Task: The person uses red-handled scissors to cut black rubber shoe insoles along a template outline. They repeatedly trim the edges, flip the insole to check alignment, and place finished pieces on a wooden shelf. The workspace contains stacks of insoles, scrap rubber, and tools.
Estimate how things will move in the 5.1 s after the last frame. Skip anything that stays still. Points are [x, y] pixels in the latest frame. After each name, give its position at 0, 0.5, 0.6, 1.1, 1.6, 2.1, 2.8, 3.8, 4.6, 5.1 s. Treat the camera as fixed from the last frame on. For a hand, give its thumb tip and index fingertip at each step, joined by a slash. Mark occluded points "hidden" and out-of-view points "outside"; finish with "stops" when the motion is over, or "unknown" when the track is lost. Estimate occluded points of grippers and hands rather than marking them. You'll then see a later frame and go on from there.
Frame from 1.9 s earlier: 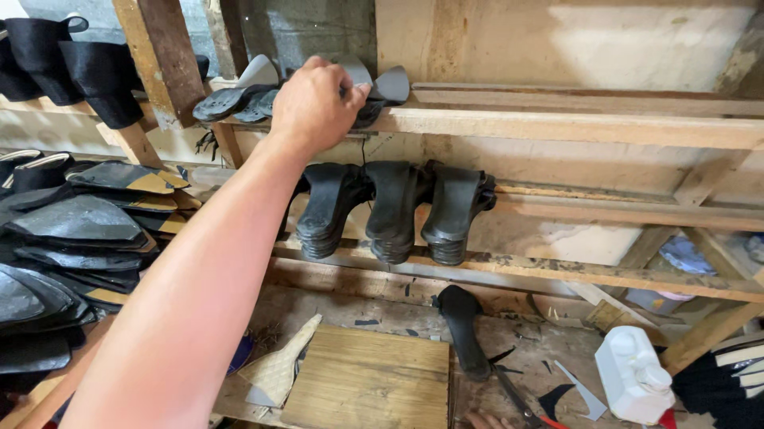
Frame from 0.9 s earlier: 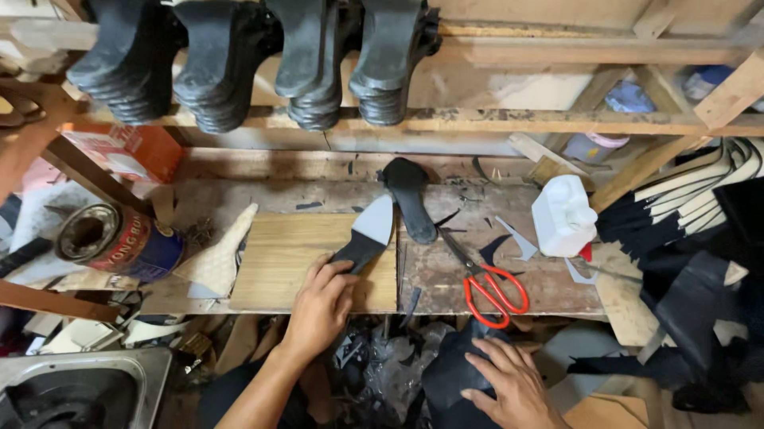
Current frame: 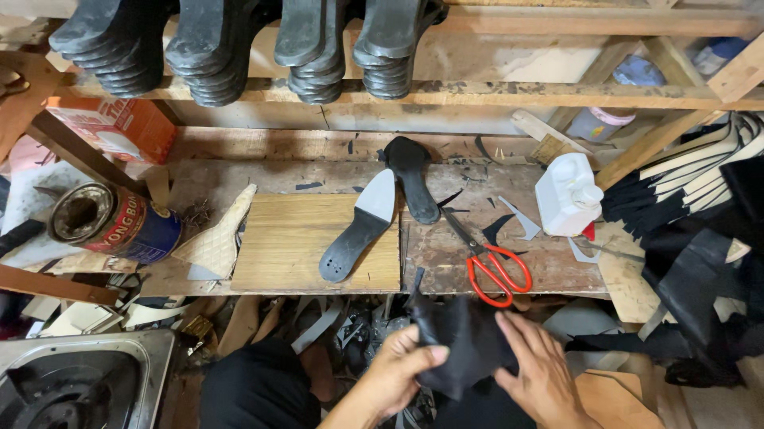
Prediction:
black insole with grey pointed toe: [361, 229] [361, 229] [361, 229] [360, 224] [432, 220] [421, 313] [422, 309] [422, 307] [418, 306] [404, 312]
black rubber sheet: [463, 343] [490, 347] [459, 350] [440, 355] [435, 355] [455, 372] stops
left hand: [441, 353]/[445, 342] [425, 336]/[426, 307] [404, 337]/[410, 304] [390, 334]/[401, 335] [373, 326]/[395, 321] [378, 327]/[403, 326] [383, 332]/[407, 325] [384, 332]/[407, 326] [405, 337]/[416, 327] [395, 337]/[401, 326]
right hand: [503, 372]/[505, 317] [566, 383]/[551, 351] [537, 384]/[530, 356] [381, 262]/[354, 244] [438, 232]/[444, 210] [439, 289]/[432, 271] [439, 281]/[435, 263] [439, 278]/[436, 259] [433, 279]/[426, 259] [424, 335]/[429, 266]

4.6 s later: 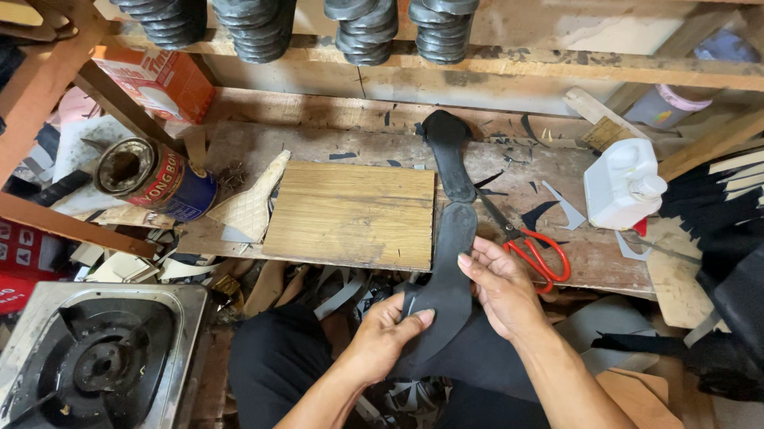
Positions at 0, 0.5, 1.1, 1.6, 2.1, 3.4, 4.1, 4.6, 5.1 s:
black insole with grey pointed toe: [445, 286] [431, 291] [492, 257] [397, 339] [424, 275] [404, 283] [400, 256] [383, 266] [389, 259]
black rubber sheet: [477, 355] [478, 357] [490, 307] [463, 287] [486, 360] [479, 328] [486, 316] [469, 319] [468, 322]
red-handled scissors: [518, 238] [518, 238] [518, 238] [518, 238] [518, 238] [519, 241] [444, 406] [435, 415] [426, 417]
left hand: [430, 315]/[441, 307] [419, 315]/[426, 305] [385, 260]/[401, 256] [401, 294]/[412, 286] [389, 311]/[403, 272] [401, 300]/[409, 296] [403, 285]/[405, 267] [385, 297]/[389, 280] [380, 294]/[387, 269]
right hand: [463, 260]/[457, 240] [449, 316]/[459, 246] [476, 290]/[518, 249] [452, 340]/[451, 308] [451, 321]/[455, 307] [524, 268]/[536, 237] [450, 398]/[440, 383] [415, 419]/[404, 408] [410, 409]/[395, 402]

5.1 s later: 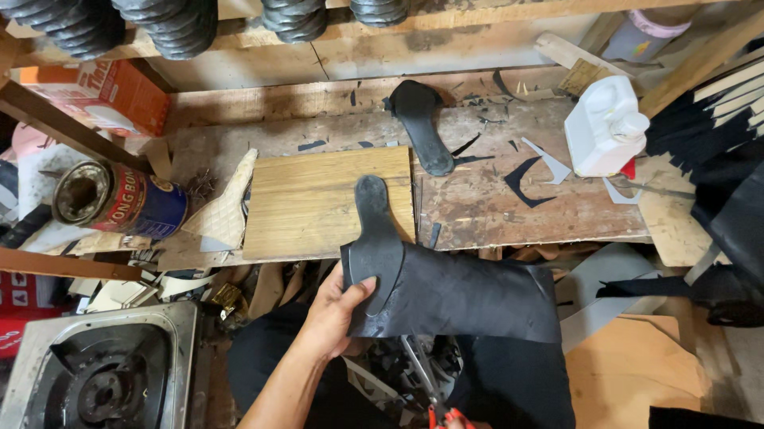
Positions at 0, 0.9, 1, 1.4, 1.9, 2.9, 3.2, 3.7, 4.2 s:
black insole with grey pointed toe: [376, 244] [371, 254] [371, 255] [370, 259] [370, 266] [370, 275] [367, 273] [411, 319] [402, 262]
black rubber sheet: [463, 296] [454, 292] [451, 292] [449, 293] [450, 297] [472, 297] [511, 304] stops
red-handled scissors: [434, 396] [427, 384] [427, 388] [425, 379] [424, 378] [421, 343] [423, 339] [492, 238] [506, 290]
left hand: [371, 282]/[376, 255] [373, 297]/[370, 267] [373, 298]/[371, 269] [372, 304]/[369, 274] [372, 311]/[370, 283] [370, 320]/[369, 288] [366, 317]/[366, 289] [373, 359]/[393, 321] [375, 267]/[376, 246]
right hand: [421, 389]/[407, 384] [418, 385]/[398, 393] [416, 388]/[396, 398] [422, 392]/[407, 393] [432, 398]/[415, 410] [427, 359]/[410, 380] [436, 359]/[416, 377] [466, 267]/[467, 260] [465, 304]/[474, 300]

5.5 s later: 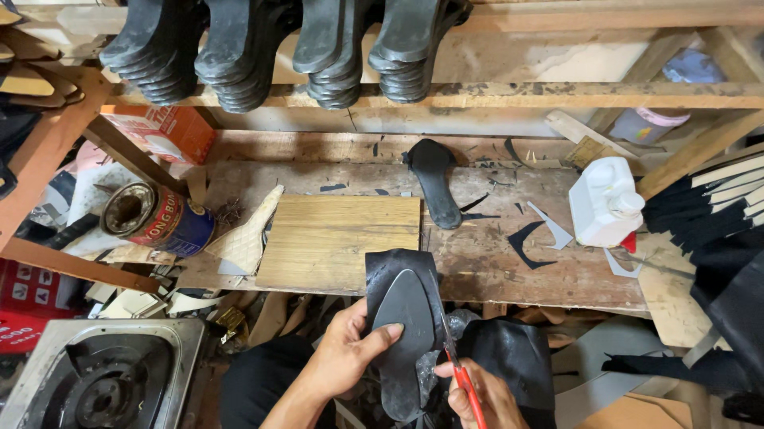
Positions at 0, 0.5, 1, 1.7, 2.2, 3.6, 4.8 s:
black insole with grey pointed toe: [403, 337] [400, 340] [392, 340] [382, 338] [363, 340] [374, 367] [384, 390]
red-handled scissors: [452, 355] [455, 360] [459, 360] [464, 364] [477, 385] [485, 402] [482, 404]
left hand: [397, 330]/[407, 307] [394, 330]/[404, 302] [391, 336]/[402, 306] [379, 331]/[384, 292] [368, 326]/[371, 270] [377, 364]/[399, 289] [391, 390]/[420, 302]
right hand: [448, 384]/[440, 374] [464, 394]/[449, 384] [471, 395]/[453, 391] [481, 397]/[463, 398] [499, 417]/[489, 417] outside outside/[489, 422]

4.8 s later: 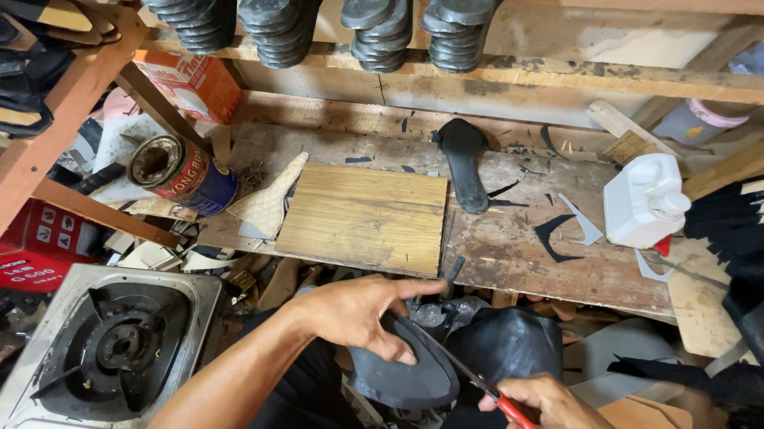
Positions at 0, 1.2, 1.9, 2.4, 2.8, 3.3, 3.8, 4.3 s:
black insole with grey pointed toe: [396, 363] [397, 363] [406, 302] [437, 316] [431, 327] [419, 336] [430, 366] [416, 361]
red-handled scissors: [487, 389] [488, 379] [535, 242] stops
left hand: [404, 364]/[438, 283] [403, 358]/[433, 281] [386, 273]/[397, 265] [428, 318]/[435, 302] [441, 363]/[428, 291] [409, 330]/[406, 308] [410, 368]/[421, 356] [409, 334]/[408, 323]
right hand: [504, 424]/[490, 406] [513, 399]/[491, 396] [522, 268]/[539, 246] [447, 319]/[468, 327] [442, 321]/[437, 300] [426, 344]/[428, 313] [441, 367]/[434, 338] [420, 414]/[407, 372]

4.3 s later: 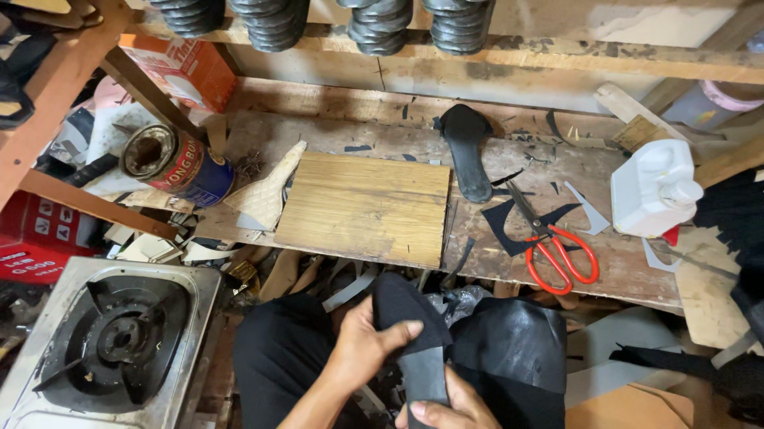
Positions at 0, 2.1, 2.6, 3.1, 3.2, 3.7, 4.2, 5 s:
black insole with grey pointed toe: [418, 352] [469, 152] [467, 148] [466, 145] [466, 144] [467, 144] [466, 145] [468, 151]
black insole with grey pointed toe: hidden outside outside outside outside outside [429, 27] [390, 196]
right hand: [422, 404]/[409, 362] [462, 193]/[480, 168] [460, 189]/[479, 161] [453, 179]/[471, 145] [454, 180]/[472, 148] [452, 182]/[470, 146] [454, 185]/[470, 157] [464, 180]/[478, 163]

